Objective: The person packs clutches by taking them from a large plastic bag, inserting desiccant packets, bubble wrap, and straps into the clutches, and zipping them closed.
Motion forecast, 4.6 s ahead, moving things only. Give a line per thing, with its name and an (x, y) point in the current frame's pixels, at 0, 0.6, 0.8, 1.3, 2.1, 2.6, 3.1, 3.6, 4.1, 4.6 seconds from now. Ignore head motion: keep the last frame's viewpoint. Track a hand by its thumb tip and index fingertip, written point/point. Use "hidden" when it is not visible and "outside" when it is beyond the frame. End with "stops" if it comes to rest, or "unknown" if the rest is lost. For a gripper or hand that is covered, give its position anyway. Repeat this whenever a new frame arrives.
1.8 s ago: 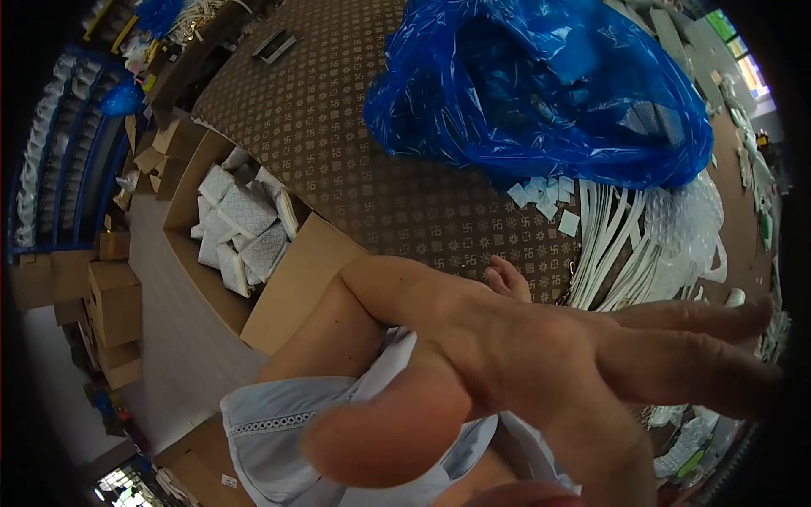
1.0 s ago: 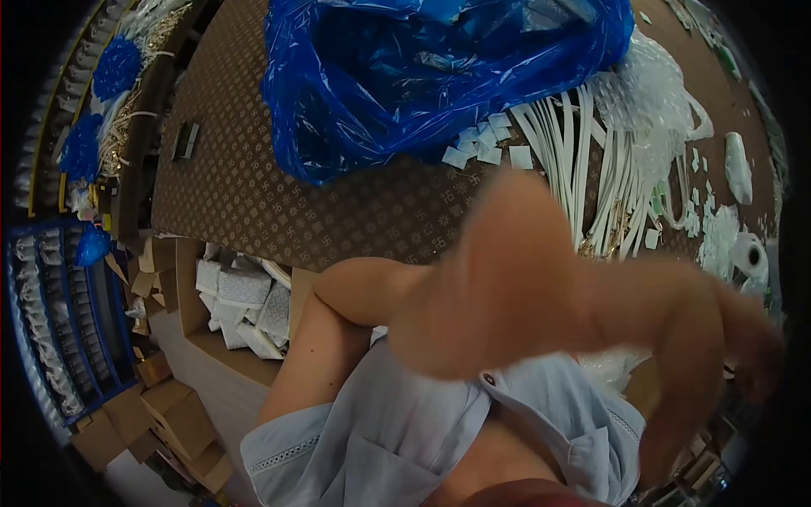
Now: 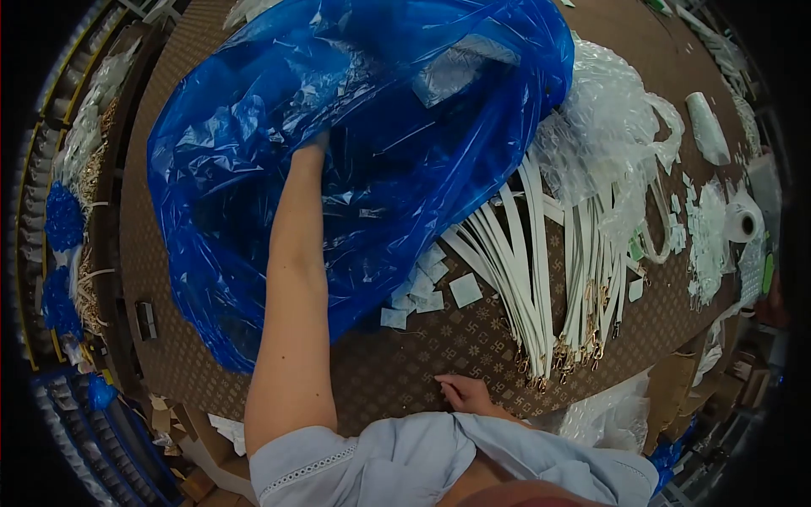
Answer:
white patterned zip clutch: hidden (421, 380) (435, 411) (436, 388) (442, 390) (440, 396) (439, 403) (450, 439) (439, 443) (439, 443)
clear bubble wrap sheet: (604, 146) (604, 146) (604, 146) (604, 146) (604, 146) (604, 146) (604, 146) (612, 156) (498, 314) (455, 357)
left hand: (330, 100)/(316, 81) (336, 406)/(351, 386) (394, 431)/(407, 414) (434, 450)/(424, 448) (430, 434)/(438, 426) (425, 441)/(432, 427) (428, 449)/(434, 437) (440, 483)/(445, 467) (461, 378)/(404, 312) (422, 374)/(462, 344)
right hand: (443, 388)/(437, 377) (505, 427)/(521, 404) (472, 414)/(458, 398) (477, 368)/(475, 356) (478, 375)/(477, 350) (438, 305)/(446, 291) (505, 376)/(509, 354) (595, 233)/(625, 206) (449, 429)/(443, 425) (512, 403)/(505, 399)

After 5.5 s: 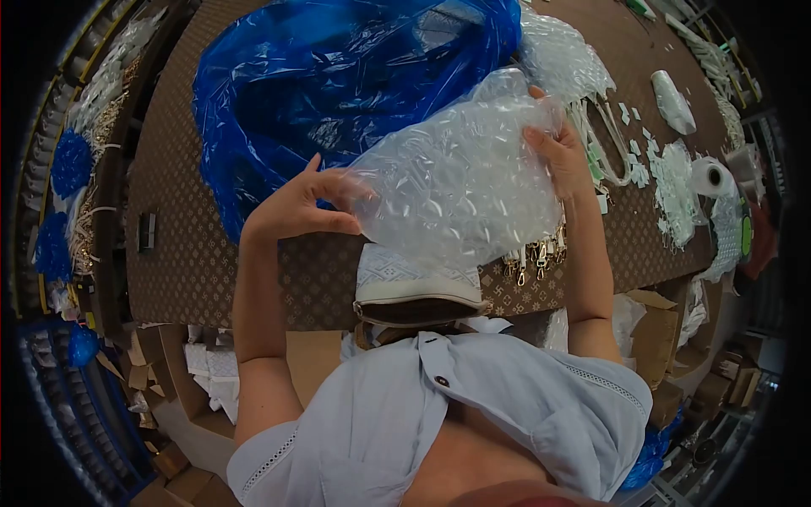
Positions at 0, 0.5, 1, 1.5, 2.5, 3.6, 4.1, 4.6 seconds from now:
white patterned zip clutch: (418, 286) (418, 286) (418, 286) (423, 277) (426, 273) (440, 262) stops
clear bubble wrap sheet: (456, 177) (419, 186) (402, 234) (523, 148) (425, 278) (435, 265) (463, 262) (481, 252)
left hand: (362, 227)/(356, 210) (438, 160)/(417, 118) (434, 157)/(440, 164) (389, 287)/(398, 257) (401, 265)/(413, 241) (402, 257)/(408, 227) (444, 260)/(439, 260) (473, 260)/(461, 239)
right hand: (522, 131)/(526, 94) (450, 165)/(448, 155) (452, 220)/(454, 161) (539, 177)/(536, 169) (480, 305)/(455, 231) (467, 238)/(462, 220) (470, 235)/(465, 224) (483, 224)/(467, 223)

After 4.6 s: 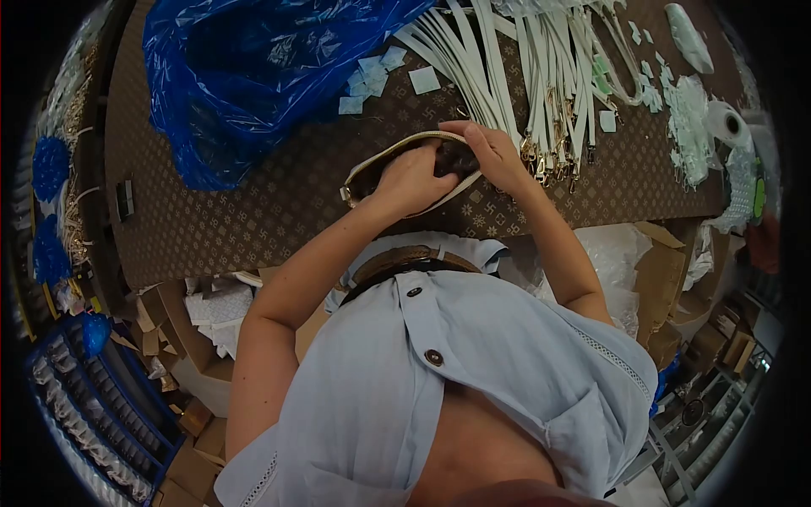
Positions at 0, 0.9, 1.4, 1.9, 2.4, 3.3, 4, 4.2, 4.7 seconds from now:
white patterned zip clutch: (416, 170) (409, 177) (404, 177) (417, 178) (397, 170) (429, 200) (412, 207) stops
white strap with gold clasps: hidden hidden hidden hidden hidden hidden (506, 103) (500, 87) (387, 98)
left hand: (453, 174)/(439, 150) (456, 172)/(458, 161) (359, 176)/(364, 158) (355, 168)/(370, 157) (421, 216)/(413, 189) (418, 207)/(419, 164) (407, 146)/(412, 127) (416, 133)/(422, 120) (337, 52)/(359, 31)
right hand: (462, 130)/(445, 130) (474, 131)/(450, 137) (398, 186)/(396, 173) (386, 199)/(390, 193) (435, 169)/(423, 161) (496, 63)/(506, 54) (493, 84)/(503, 80) (494, 76)/(502, 81) (439, 145)/(434, 142)

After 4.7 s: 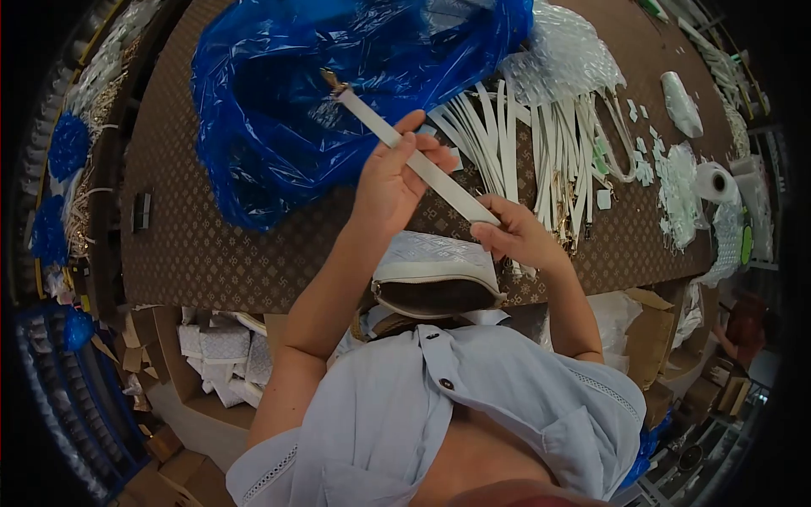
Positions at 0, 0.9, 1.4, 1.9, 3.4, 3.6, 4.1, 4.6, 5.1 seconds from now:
white patterned zip clutch: (436, 273) (436, 273) (436, 273) (436, 273) (440, 269) (432, 261) (440, 252) (442, 255) (440, 263)
white strap with gold clasps: (437, 180) (457, 198) (438, 172) (431, 185) (486, 217) (456, 261) (466, 244) (476, 229) (479, 229)
left hand: (403, 133)/(420, 117) (343, 139)/(378, 138) (445, 168)/(454, 160) (379, 145)/(433, 148) (396, 263)/(406, 241) (396, 244)/(407, 227) (406, 229)/(403, 216) (416, 272)/(423, 267) (439, 253)/(445, 244)
right hand: (474, 224)/(468, 221) (494, 210)/(485, 212) (468, 247)/(444, 211) (487, 204)/(481, 202) (497, 239)/(502, 192) (470, 275)/(455, 246) (428, 263)/(429, 262) (495, 229)/(493, 205) (493, 240)/(495, 215)

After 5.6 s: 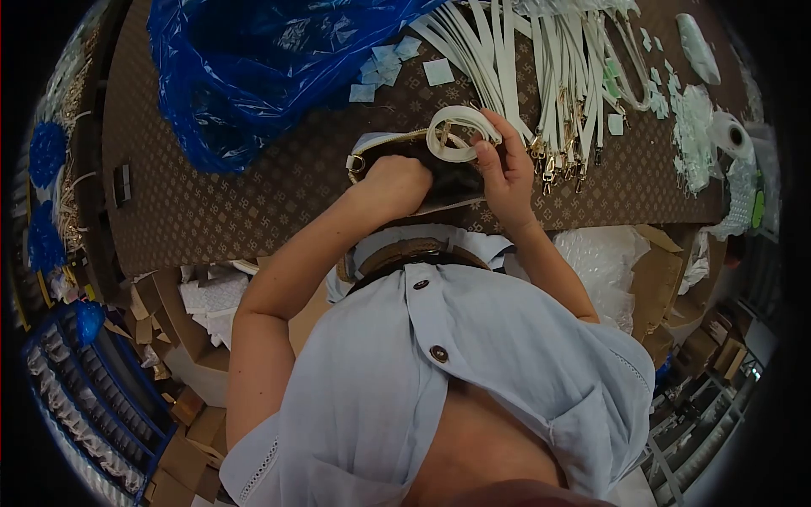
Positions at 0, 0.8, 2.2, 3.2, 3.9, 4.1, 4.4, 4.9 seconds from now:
white patterned zip clutch: (424, 174) (407, 169) (424, 150) (428, 136) (424, 146) (429, 151) (431, 148) (427, 153)
clear bubble wrap sheet: hidden (432, 189) (422, 169) hidden hidden hidden hidden hidden
white strap with gold clasps: (459, 134) (432, 140) (412, 148) (425, 140) (419, 143) (424, 148) (428, 147) (424, 159)
left hand: (411, 190)/(415, 185) (385, 207)/(394, 196) (388, 140)/(386, 130) (424, 184)/(406, 146) (390, 53)/(409, 51) (398, 63)/(414, 54) (398, 62)/(413, 58) (412, 63)/(430, 77)
right hand: (479, 145)/(482, 113) (453, 155)/(443, 122) (506, 147)/(513, 135) (418, 80)/(430, 73) (409, 59)/(405, 45) (413, 63)/(407, 51) (419, 57)/(418, 52) (425, 70)/(430, 62)

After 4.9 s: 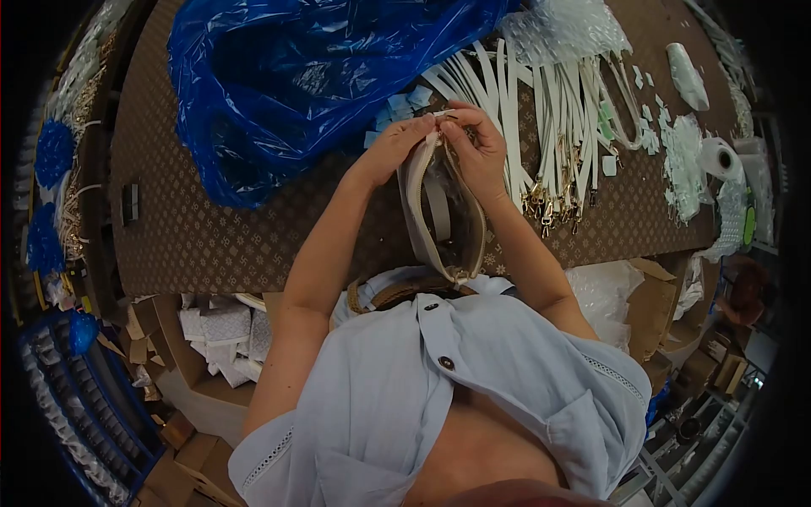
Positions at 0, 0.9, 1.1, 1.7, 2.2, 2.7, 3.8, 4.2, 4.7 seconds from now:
white patterned zip clutch: (441, 203) (419, 175) (412, 176) (402, 159) (394, 147) (391, 164) (394, 185) (372, 203) (181, 374)
left hand: (431, 119)/(446, 132) (381, 103)/(402, 106) (381, 158)/(393, 148) (344, 143)/(388, 114) (366, 132)/(393, 102) (364, 150)/(392, 136) (389, 161)/(422, 148) (331, 218)/(331, 192) (203, 356)/(205, 343)
right hand: (442, 126)/(447, 119) (479, 199)/(456, 189) (431, 201)/(435, 169) (416, 133)/(455, 55) (391, 145)/(419, 95) (436, 159)/(430, 135) (406, 138)/(424, 89) (404, 187)/(400, 172) (391, 209)/(386, 192)

